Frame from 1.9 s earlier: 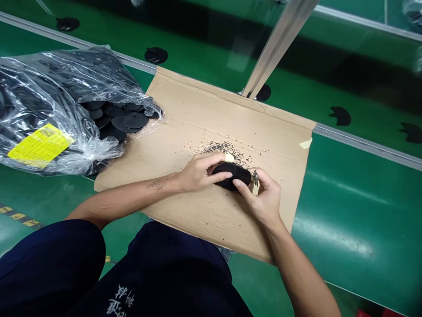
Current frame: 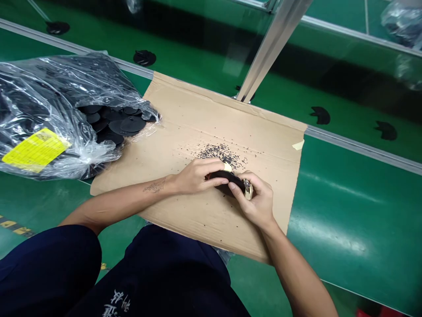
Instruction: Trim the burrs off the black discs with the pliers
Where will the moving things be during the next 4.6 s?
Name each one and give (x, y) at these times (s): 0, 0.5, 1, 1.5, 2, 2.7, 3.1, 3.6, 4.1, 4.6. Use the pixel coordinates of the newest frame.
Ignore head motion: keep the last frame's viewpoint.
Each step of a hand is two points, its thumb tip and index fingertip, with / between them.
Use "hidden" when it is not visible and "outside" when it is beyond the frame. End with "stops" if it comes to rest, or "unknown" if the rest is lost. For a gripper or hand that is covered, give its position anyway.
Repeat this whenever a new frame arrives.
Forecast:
pliers with cream handles: (248, 188) (248, 189) (249, 189) (255, 184) (256, 184) (254, 188) (248, 191) (253, 196) (255, 196) (257, 194)
left hand: (228, 180)/(227, 176) (228, 180)/(226, 177) (229, 181)/(226, 177) (230, 178)/(229, 175) (234, 179)/(226, 178) (229, 181)/(228, 174) (228, 181)/(229, 174) (230, 185)/(236, 174) (231, 184)/(237, 174) (229, 183)/(232, 171)

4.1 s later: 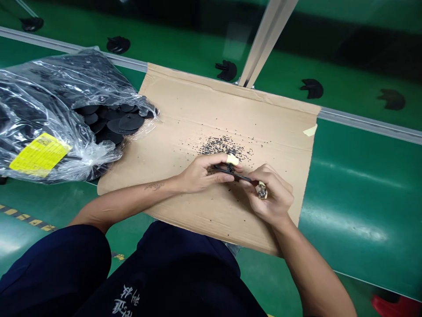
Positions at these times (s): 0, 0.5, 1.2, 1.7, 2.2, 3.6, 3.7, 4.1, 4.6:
left hand: (235, 179)/(242, 167) (234, 177)/(236, 165) (232, 174)/(236, 165) (232, 174)/(234, 164) (232, 175)/(233, 166) (232, 177)/(233, 167) (233, 177)/(233, 168) (233, 177)/(234, 167) (233, 178)/(235, 171)

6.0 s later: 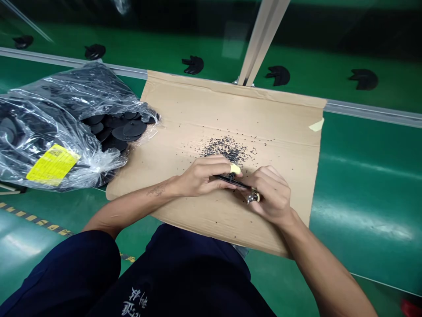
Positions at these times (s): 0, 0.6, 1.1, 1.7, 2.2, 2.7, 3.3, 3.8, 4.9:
pliers with cream handles: (253, 196) (253, 196) (269, 179) (250, 180) (249, 184) (248, 183) (261, 166) (260, 180) (248, 176)
stack of black discs: (232, 181) (230, 182) (227, 168) (231, 178) (233, 182) (232, 191) (224, 160) (236, 174) (233, 178)
left hand: (238, 186)/(242, 178) (238, 188)/(240, 181) (234, 175)/(238, 164) (236, 183)/(242, 175) (237, 188)/(242, 179) (236, 191)/(250, 181) (225, 151)/(224, 132) (239, 181)/(236, 171) (229, 174)/(238, 169)
right hand: (244, 181)/(240, 186) (242, 182)/(240, 188) (247, 173)/(250, 174) (246, 174)/(242, 175) (246, 180)/(239, 184) (244, 176)/(240, 176) (246, 172)/(250, 156) (245, 178)/(247, 170) (251, 173)/(246, 165)

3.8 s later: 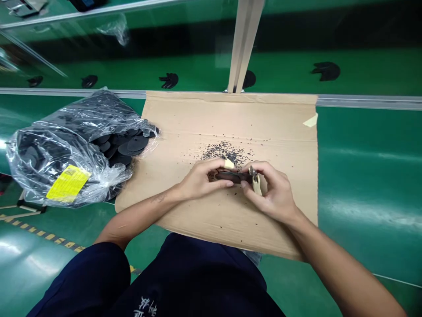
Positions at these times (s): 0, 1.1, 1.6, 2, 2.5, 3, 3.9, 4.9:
pliers with cream handles: (256, 180) (245, 177) (255, 173) (251, 168) (270, 158) (272, 152) (263, 162) (253, 160)
stack of black discs: (229, 176) (225, 180) (226, 177) (203, 126) (140, 52) (104, 54) stops
stack of black discs: (169, 81) (169, 81) (169, 81) (169, 81) (169, 81) (129, 20) (238, 171) (228, 172)
left hand: (237, 183)/(233, 173) (226, 177)/(233, 171) (227, 179)/(238, 167) (195, 124)/(207, 136) (142, 72)/(145, 60) (157, 69)/(165, 69) (138, 139)/(135, 129) (208, 171)/(216, 174)
right hand: (242, 180)/(242, 172) (248, 174)/(242, 167) (250, 172)/(242, 163) (252, 168)/(246, 157) (263, 157)/(260, 144) (270, 151)/(257, 138) (239, 162)/(238, 158) (232, 166)/(235, 168)

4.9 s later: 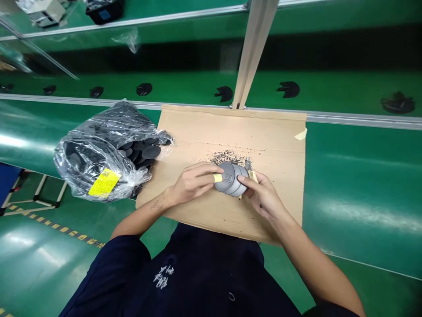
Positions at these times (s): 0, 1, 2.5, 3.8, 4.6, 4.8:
pliers with cream handles: (251, 171) (258, 184) (244, 185) hidden (240, 186) (238, 187)
stack of black discs: (231, 179) (233, 177) (222, 184) (227, 181) (227, 190) (226, 191)
left hand: (217, 177)/(223, 180) (234, 182)/(237, 170) (227, 192)/(233, 179) (220, 178)/(231, 176) (225, 194)/(231, 179) (224, 192)/(230, 179)
right hand: (235, 175)/(237, 175) (239, 179)/(243, 174) (244, 181)/(241, 179) (241, 184)/(238, 190) (251, 177)/(246, 182) (251, 175)/(244, 184)

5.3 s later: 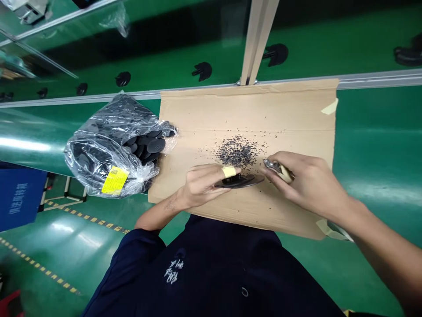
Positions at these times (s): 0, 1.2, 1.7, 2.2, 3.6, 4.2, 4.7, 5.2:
pliers with cream handles: (278, 169) hidden (340, 195) (252, 186) (281, 166) (292, 191) (285, 194) (280, 181)
stack of black discs: (239, 180) hidden (152, 77) stops
stack of black discs: (202, 71) (202, 71) (200, 74) (232, 172) (246, 168) (248, 176) (248, 181) (234, 175)
left hand: (237, 183)/(242, 171) (187, 71)/(181, 63) (199, 69)/(194, 61) (218, 172)/(222, 172) (247, 163)/(234, 160) (253, 180)/(257, 168) (253, 187)/(265, 173) (241, 184)/(245, 170)

